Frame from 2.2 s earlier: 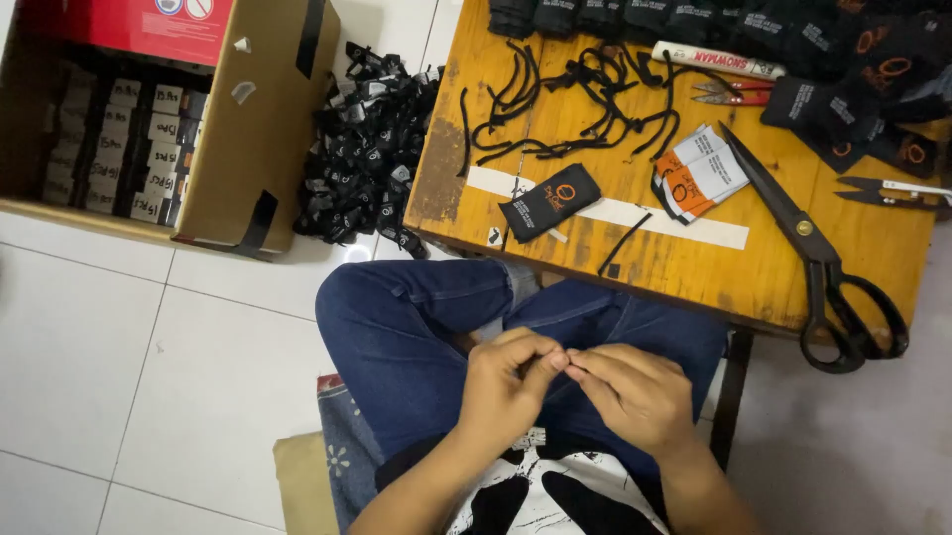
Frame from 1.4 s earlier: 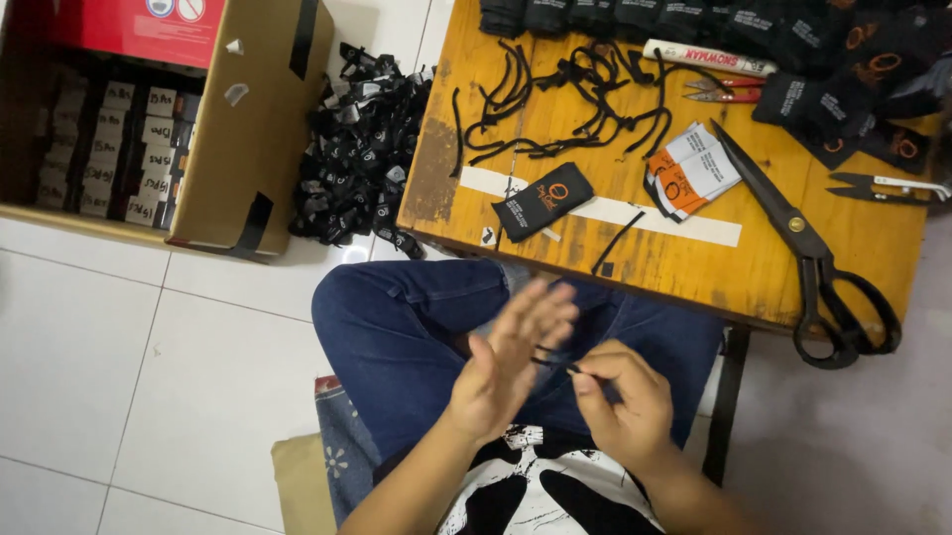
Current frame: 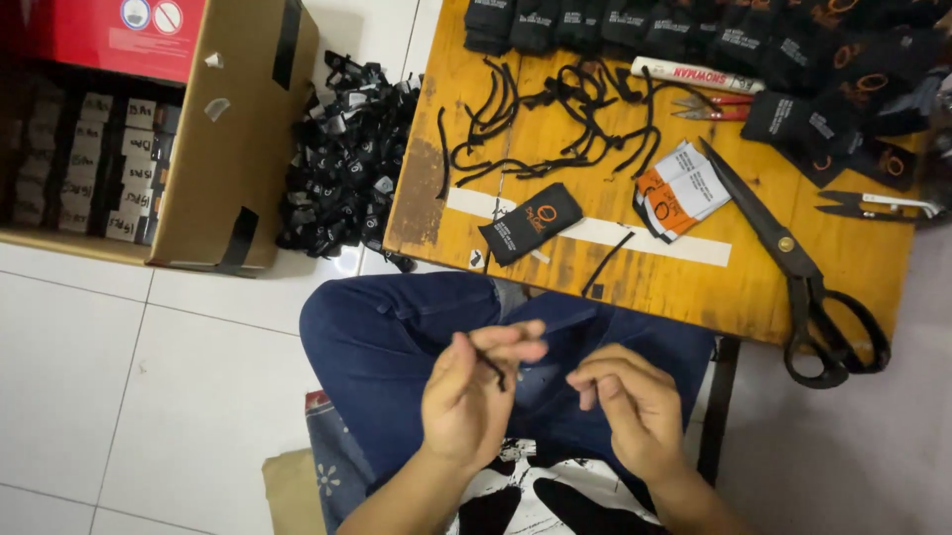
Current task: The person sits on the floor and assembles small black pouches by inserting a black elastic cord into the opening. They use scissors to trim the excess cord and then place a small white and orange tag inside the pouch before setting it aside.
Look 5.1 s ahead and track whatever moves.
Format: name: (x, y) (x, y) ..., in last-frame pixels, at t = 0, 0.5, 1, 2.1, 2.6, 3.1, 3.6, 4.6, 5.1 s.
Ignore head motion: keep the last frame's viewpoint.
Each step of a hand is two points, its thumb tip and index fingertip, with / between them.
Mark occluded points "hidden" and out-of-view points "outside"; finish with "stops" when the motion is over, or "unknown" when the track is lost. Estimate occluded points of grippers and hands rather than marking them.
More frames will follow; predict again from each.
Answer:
black pouch with orange logo: (531, 223) (531, 223) (531, 223) (531, 223) (531, 223) (531, 223) (531, 223) (547, 189) (511, 166)
short black elastic cord: (492, 369) (543, 371) (654, 358) (678, 369) (633, 354) (612, 346) (593, 339) (639, 192) (601, 186)
left hand: (510, 353)/(536, 352) (522, 351)/(565, 331) (470, 366)/(508, 417) (494, 391)/(512, 452) (498, 359)/(502, 341) (581, 386)/(577, 380) (560, 318)/(553, 307) (508, 229)/(523, 214) (488, 198)/(482, 192)
right hand: (563, 406)/(568, 397) (549, 387)/(554, 377) (659, 359)/(648, 380) (685, 370)/(676, 399) (646, 364)/(659, 349) (566, 393)/(569, 360) (612, 369)/(603, 332) (672, 208)/(666, 193) (627, 179)/(620, 183)

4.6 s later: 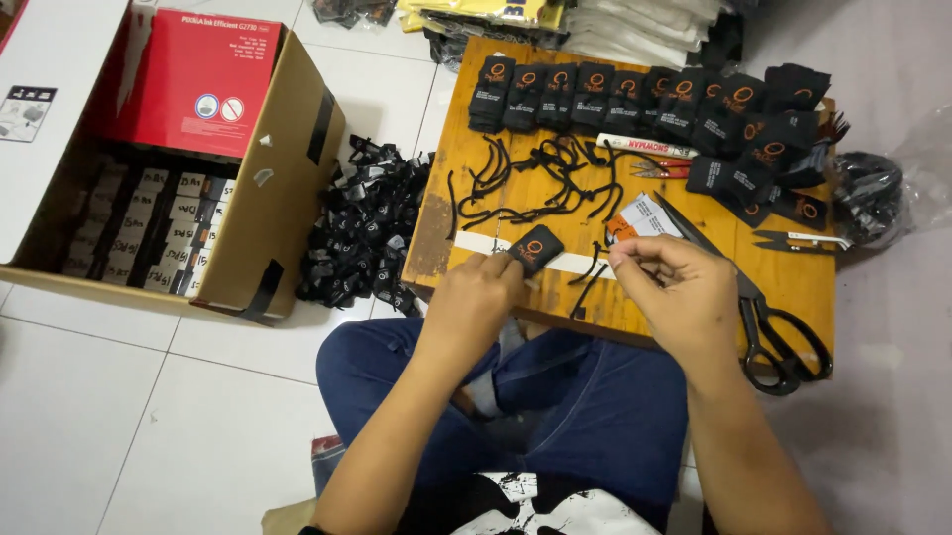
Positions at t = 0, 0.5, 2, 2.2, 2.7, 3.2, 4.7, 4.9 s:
black pouch with orange logo: (533, 251) (505, 230) (547, 283) (544, 286) (541, 285) (546, 283) (536, 290) (536, 290)
short black elastic cord: (598, 250) (568, 238) (524, 275) (515, 273) (539, 281) hidden hidden hidden
left hand: (503, 282)/(515, 270) (489, 253)/(485, 248) (506, 280)/(509, 258) (503, 273)/(507, 263) (527, 280)/(531, 273) (535, 296)/(546, 280) (540, 291)/(542, 285) (540, 296)/(535, 281)
right hand: (622, 261)/(617, 249) (585, 234)/(580, 235) (580, 293)/(565, 293) (581, 292)/(560, 292) (585, 291)/(552, 291) (563, 295)/(540, 291) (549, 293)/(549, 244) (551, 293)/(536, 282)

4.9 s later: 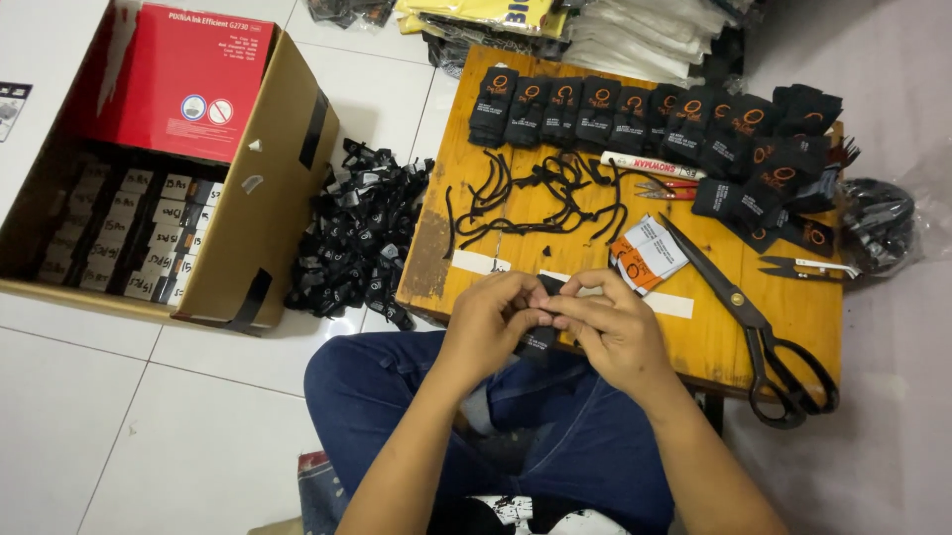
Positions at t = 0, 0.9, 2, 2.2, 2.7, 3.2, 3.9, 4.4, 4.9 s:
black pouch with orange logo: (543, 314) (548, 313) (548, 306) (547, 309) (547, 312) (549, 305) (555, 302) stops
left hand: (546, 318)/(541, 303) (548, 314)/(544, 302) (546, 300)/(546, 295) (537, 319)/(539, 300) (538, 323)/(539, 311) (521, 301)/(525, 291) (523, 313)/(546, 294) (528, 306)/(547, 298) (529, 305)/(548, 298)
right hand: (558, 315)/(543, 304) (559, 311)/(554, 306) (560, 300)/(558, 299) (560, 300)/(558, 299) (561, 301)/(558, 306) (570, 311)/(576, 311) (577, 308)/(583, 307) (575, 296)/(576, 300) (573, 302)/(575, 319)

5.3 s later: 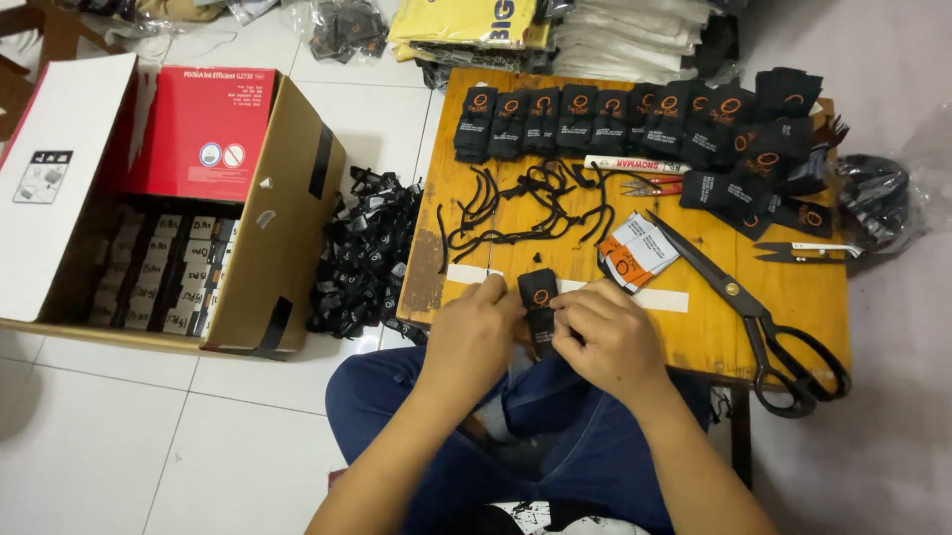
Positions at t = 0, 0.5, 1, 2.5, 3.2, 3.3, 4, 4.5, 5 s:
black pouch with orange logo: (541, 309) (538, 307) (538, 306) (543, 322) (540, 327) (541, 326) (543, 331) stops
short black elastic cord: (541, 308) hidden hidden hidden hidden hidden (542, 324) stops
left hand: (517, 309)/(516, 306) (537, 310)/(539, 309) (542, 323)/(551, 315) (537, 331)/(540, 328) (534, 326)/(541, 323) (532, 323)/(541, 321) (533, 327)/(540, 329) stops
right hand: (561, 311)/(564, 328) (554, 313)/(549, 312) (545, 313)/(557, 318) (553, 317)/(539, 317) (550, 315)/(545, 317) (551, 315)/(546, 314) (553, 322)/(552, 327) (557, 318)/(555, 332) (561, 311)/(560, 325)

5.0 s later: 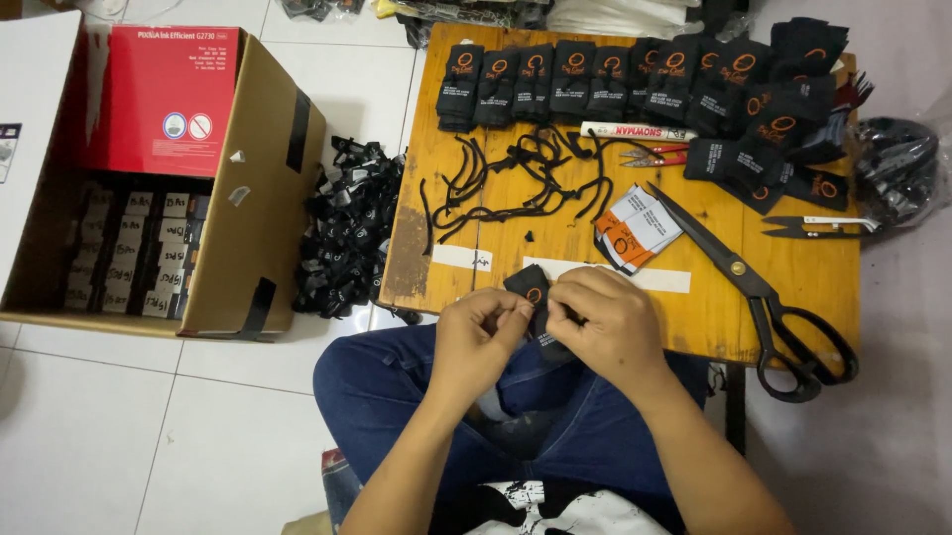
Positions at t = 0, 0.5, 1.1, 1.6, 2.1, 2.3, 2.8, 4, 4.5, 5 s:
large black scissors: (745, 278) (745, 278) (745, 278) (745, 278) (750, 291) (743, 338) (646, 411) (623, 402) (635, 405) (645, 394)
left hand: (525, 313)/(530, 312) (519, 322)/(519, 327) (520, 323)/(520, 328) (522, 316)/(521, 306) (527, 330)/(529, 317) (525, 323)/(523, 320) (517, 315)/(520, 316) (516, 318)/(518, 318) (513, 316)/(518, 317) (527, 319)/(526, 292)
right hand: (553, 291)/(552, 306) (551, 292)/(548, 298) (557, 291)/(557, 300) (758, 331)/(758, 310) (771, 396)/(793, 322) (761, 453)/(764, 364) (700, 479)/(662, 423) (672, 477)/(645, 413) (698, 462)/(658, 414) (702, 488)/(669, 404)

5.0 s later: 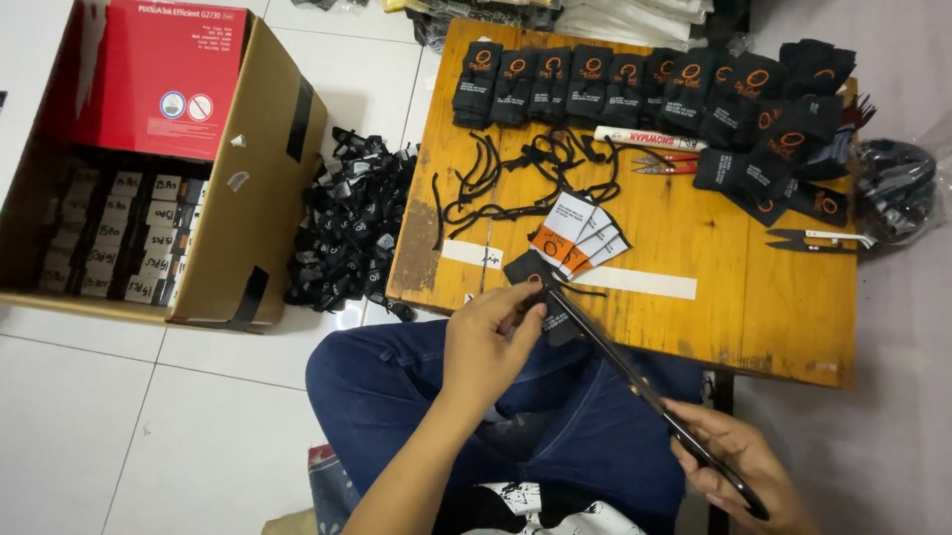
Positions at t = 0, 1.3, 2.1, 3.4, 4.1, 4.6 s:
black pouch with orange logo: (543, 297) (543, 297) (552, 309) (603, 390) (699, 134) (699, 134)
large black scissors: (644, 394) (659, 384) (731, 305) (730, 290) stops
left hand: (537, 315)/(537, 287) (537, 308)/(537, 296) (531, 288)/(518, 275) (586, 381)/(569, 348) (484, 377)/(481, 371) (482, 371)/(478, 369)
right hand: (696, 487)/(665, 406) (693, 472)/(672, 398) (721, 394)/(751, 337) (620, 400)/(615, 380) (678, 215)/(679, 196) (552, 268)/(552, 237)

